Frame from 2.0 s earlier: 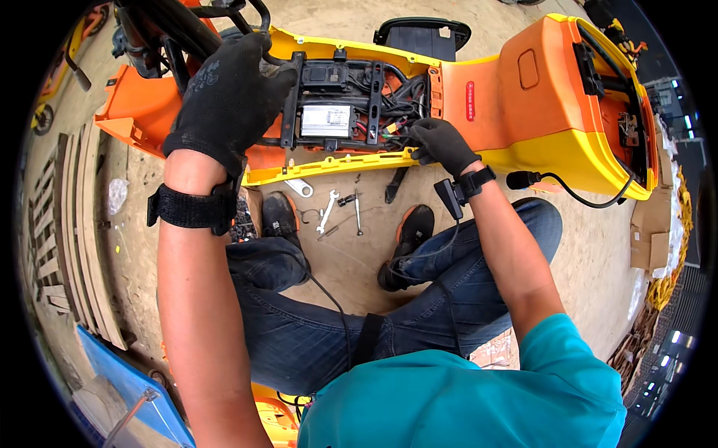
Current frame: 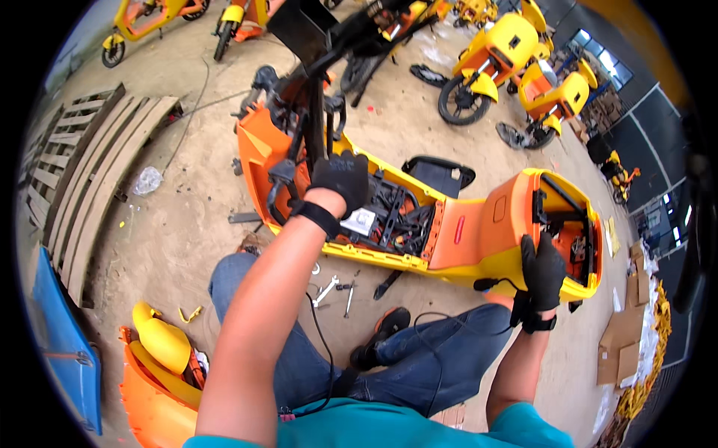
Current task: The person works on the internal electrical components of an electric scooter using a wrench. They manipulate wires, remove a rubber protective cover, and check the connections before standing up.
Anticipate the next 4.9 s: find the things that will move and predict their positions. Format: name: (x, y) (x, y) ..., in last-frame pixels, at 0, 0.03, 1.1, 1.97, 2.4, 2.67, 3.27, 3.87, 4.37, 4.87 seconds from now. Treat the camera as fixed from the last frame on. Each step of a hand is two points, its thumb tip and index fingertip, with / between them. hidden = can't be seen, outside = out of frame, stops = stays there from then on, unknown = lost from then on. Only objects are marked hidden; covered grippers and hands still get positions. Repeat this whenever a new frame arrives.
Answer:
brown cardboard box seat: (448, 417) (448, 417) (448, 417) (448, 417) (446, 424) (439, 429) (434, 417) (433, 412) (386, 407) (386, 407)
right hand: (528, 239)/(540, 243) (529, 240)/(541, 243) (519, 234)/(526, 238) (567, 339)/(570, 331) (444, 415)/(460, 410) (437, 421)/(450, 419) (438, 418)/(444, 419) (437, 416)/(442, 415) (574, 288)/(586, 266) (530, 248)/(533, 245)

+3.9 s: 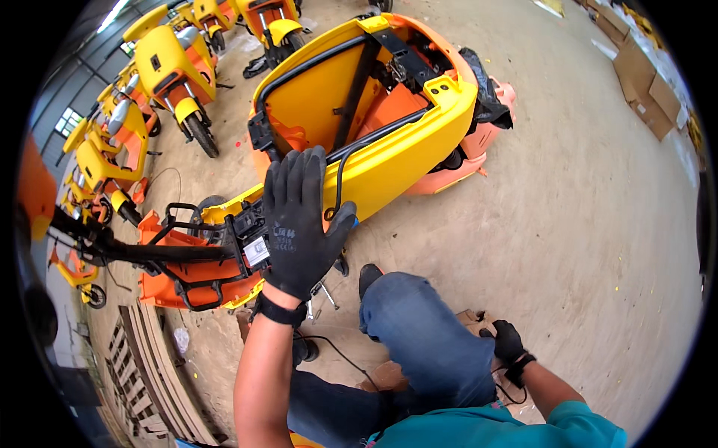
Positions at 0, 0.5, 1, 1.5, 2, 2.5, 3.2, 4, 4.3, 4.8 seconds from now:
brown cardboard box seat: (460, 342) (394, 372) stops
left hand: (341, 203)/(322, 152) (314, 230)/(316, 206) (275, 283)/(274, 273) (261, 269)/(257, 260) (250, 307)/(247, 300) (231, 317)/(227, 309) (271, 256)/(270, 252) (230, 262)/(250, 247) (197, 293)/(233, 257) (214, 289)/(255, 250)
right hand: (482, 335)/(492, 326) (340, 172)/(329, 126) (301, 171)/(334, 143) (309, 157)/(344, 132) (295, 165)/(338, 134) (296, 164)/(341, 134) (354, 103)/(355, 82) (247, 242)/(238, 221) (254, 261)/(259, 257) (261, 259)/(266, 257)

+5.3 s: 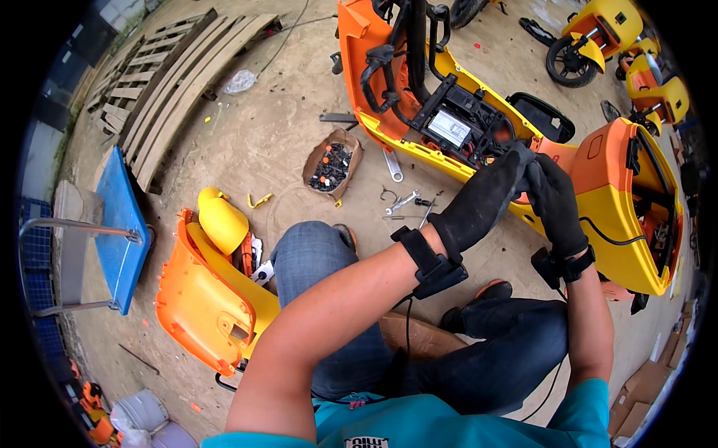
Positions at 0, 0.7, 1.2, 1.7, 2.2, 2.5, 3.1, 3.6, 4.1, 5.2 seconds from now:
black work glove with red cuff: hidden hidden hidden hidden hidden (525, 189) (531, 179) (524, 199) (513, 193) (478, 185)
left hand: (516, 150)/(534, 155) (530, 208)/(524, 164) (487, 207)/(496, 160) (492, 220)/(502, 175) (514, 204)/(518, 162) (487, 163)/(484, 154) (473, 123)/(468, 142) (506, 162)/(502, 168) (483, 159)/(487, 153) (474, 115)/(479, 141)
right hand: (532, 165)/(521, 165) (523, 163)/(512, 159) (511, 162)/(488, 164) (500, 169)/(494, 172) (513, 150)/(507, 157) (539, 140)/(491, 138) (562, 136)/(520, 124) (509, 183)/(492, 170) (501, 169)/(478, 157) (534, 174)/(521, 165)

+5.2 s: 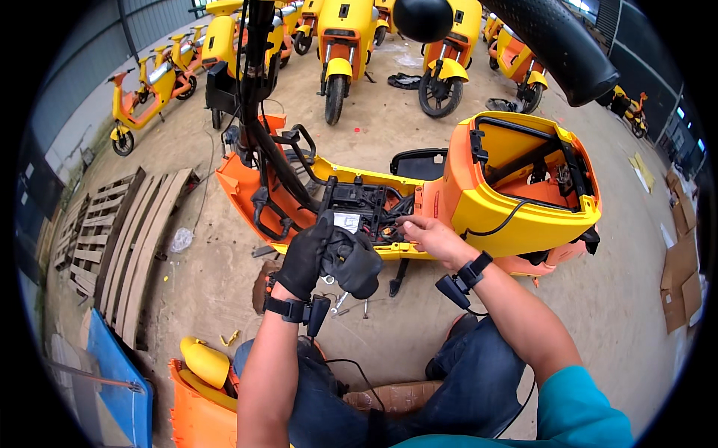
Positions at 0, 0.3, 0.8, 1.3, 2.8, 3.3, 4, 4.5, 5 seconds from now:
black work glove with red cuff: (355, 263) (362, 257) (369, 247) (399, 226) (407, 210) (415, 199) (422, 201) (387, 246) (404, 212)
black work glove with red cuff: hidden hidden hidden hidden (378, 260) (389, 214) (375, 241) (372, 247) (398, 218)
left hand: (325, 217)/(340, 232) (310, 212)/(332, 222) (321, 213)/(342, 214) (314, 208)/(351, 211) (388, 243)/(396, 211) (307, 236)/(305, 224) (365, 258)/(368, 258) (349, 223)/(379, 239) (346, 226)/(349, 228)
right hand: (405, 226)/(397, 224) (384, 263)/(369, 257) (382, 258)/(368, 245) (405, 211)/(398, 212) (405, 201)/(403, 208) (416, 185)/(420, 187) (424, 195)/(423, 192) (370, 258)/(371, 244) (418, 202)/(412, 191)

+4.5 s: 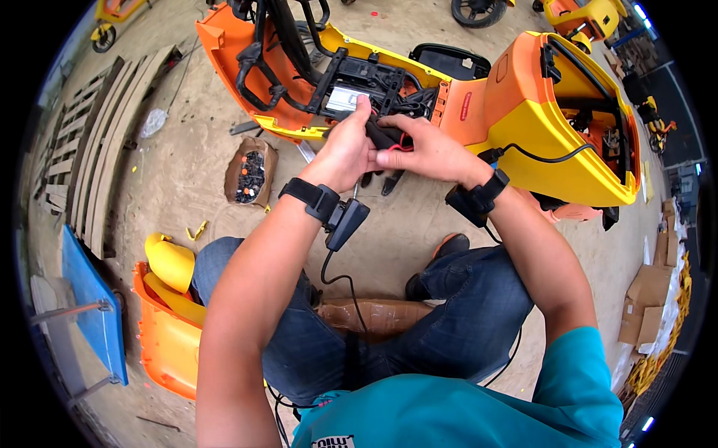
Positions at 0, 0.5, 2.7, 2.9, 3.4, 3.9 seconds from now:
black work glove with red cuff: (399, 137) (427, 103) (397, 110) stops
black work glove with red cuff: (381, 134) (419, 107) (391, 106) stops
left hand: (365, 97)/(396, 125) (362, 97)/(364, 102) (100, 102)/(310, 5) (202, 93)/(331, 31) (361, 132)/(351, 113) (368, 142)/(363, 142)
right hand: (384, 146)/(386, 128) (454, 95)/(449, 80) (594, 236)/(593, 191) (622, 244)/(626, 198) (648, 173)/(650, 159) (577, 148)/(584, 148)

